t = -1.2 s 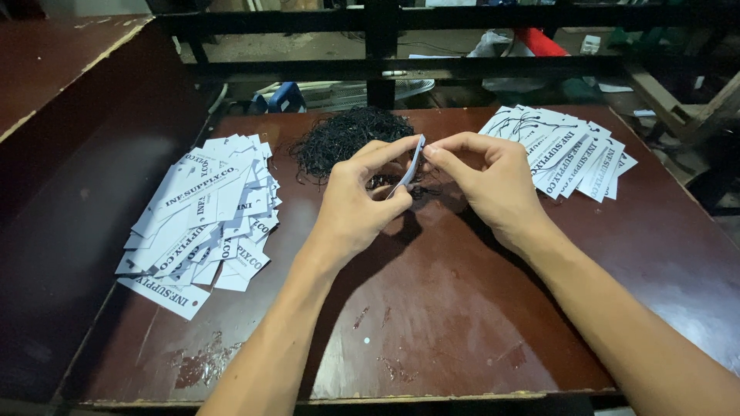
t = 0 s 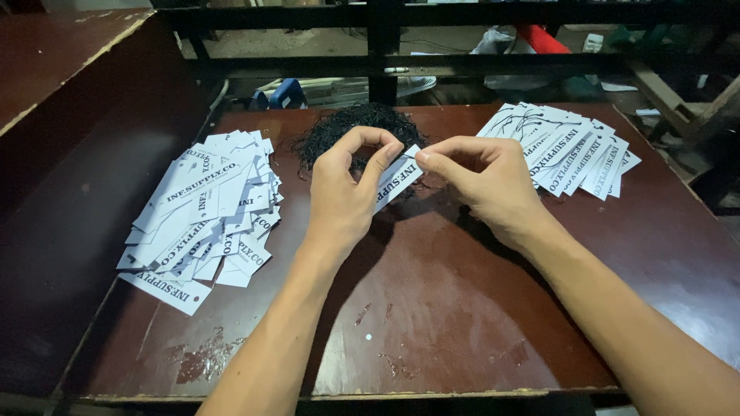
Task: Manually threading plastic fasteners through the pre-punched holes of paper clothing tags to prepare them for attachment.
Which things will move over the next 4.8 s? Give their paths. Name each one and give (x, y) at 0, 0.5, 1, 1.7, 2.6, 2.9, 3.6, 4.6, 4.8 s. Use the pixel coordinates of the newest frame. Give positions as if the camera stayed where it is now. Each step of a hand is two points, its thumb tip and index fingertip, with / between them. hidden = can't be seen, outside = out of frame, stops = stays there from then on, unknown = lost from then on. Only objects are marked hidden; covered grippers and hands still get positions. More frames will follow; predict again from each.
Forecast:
white printed paper clothing tag: (395, 179) (402, 186) (428, 192) (509, 79) (520, 144) (520, 147) hidden hidden hidden
thin black string fastener: (409, 156) (423, 155) (449, 169) (535, 90) (540, 124) (536, 128) hidden hidden hidden
thin black string fastener: hidden hidden hidden hidden hidden hidden (413, 183) (443, 150) (439, 152)
left hand: (395, 147)/(394, 147) (332, 116)/(337, 119) (277, 107)/(282, 111) (397, 155)/(397, 149) (422, 166)/(426, 166) (386, 146)/(388, 140) (391, 188)/(408, 182) (383, 176)/(390, 168) (420, 189)/(424, 153)
right hand: (425, 159)/(415, 158) (438, 155)/(431, 157) (448, 152)/(443, 163) (543, 92)/(535, 95) (555, 116)/(560, 109) (564, 113)/(567, 103) (418, 184)/(428, 174) (452, 138)/(453, 145) (450, 147)/(446, 157)

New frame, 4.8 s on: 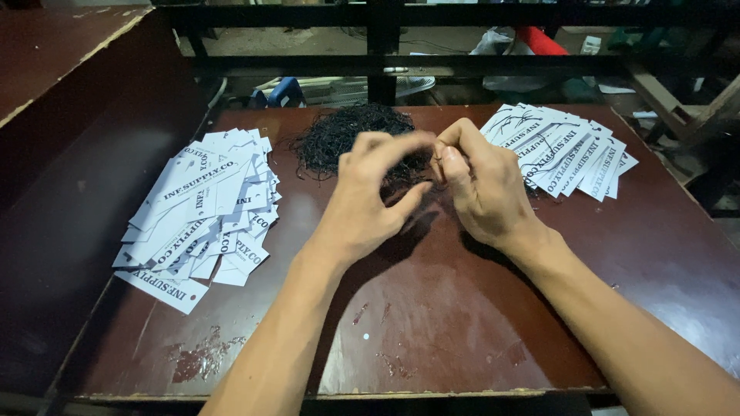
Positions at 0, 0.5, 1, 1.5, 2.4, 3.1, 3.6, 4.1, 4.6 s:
thin black string fastener: (437, 150) (443, 163) (458, 113) (439, 142) (416, 160) (432, 140) (414, 145) stops
left hand: (418, 188)/(422, 151) (393, 180)/(393, 141) (398, 184)/(389, 130) (398, 184)/(390, 132) (395, 187)/(399, 133) (398, 160)/(397, 124) (398, 149)/(402, 139) (393, 134)/(391, 131) (391, 132)/(391, 131)
right hand: (448, 145)/(444, 156) (465, 150)/(463, 179) (475, 120)/(466, 145) (450, 137)/(452, 144) (424, 159)/(428, 149) (447, 139)/(443, 136) (425, 146)/(429, 143) (429, 143)/(430, 146) (427, 150)/(430, 145)

